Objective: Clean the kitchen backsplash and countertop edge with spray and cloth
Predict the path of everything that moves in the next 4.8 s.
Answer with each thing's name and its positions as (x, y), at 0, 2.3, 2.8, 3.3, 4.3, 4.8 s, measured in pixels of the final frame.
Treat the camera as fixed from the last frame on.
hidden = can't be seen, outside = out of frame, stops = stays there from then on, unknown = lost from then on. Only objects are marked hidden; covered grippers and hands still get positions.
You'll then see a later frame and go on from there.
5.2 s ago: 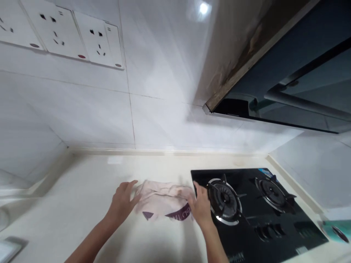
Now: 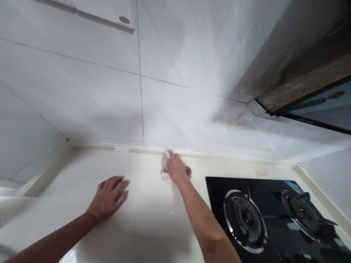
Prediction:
pink cloth with purple band: (171, 165) hidden (180, 213) (184, 237) outside outside

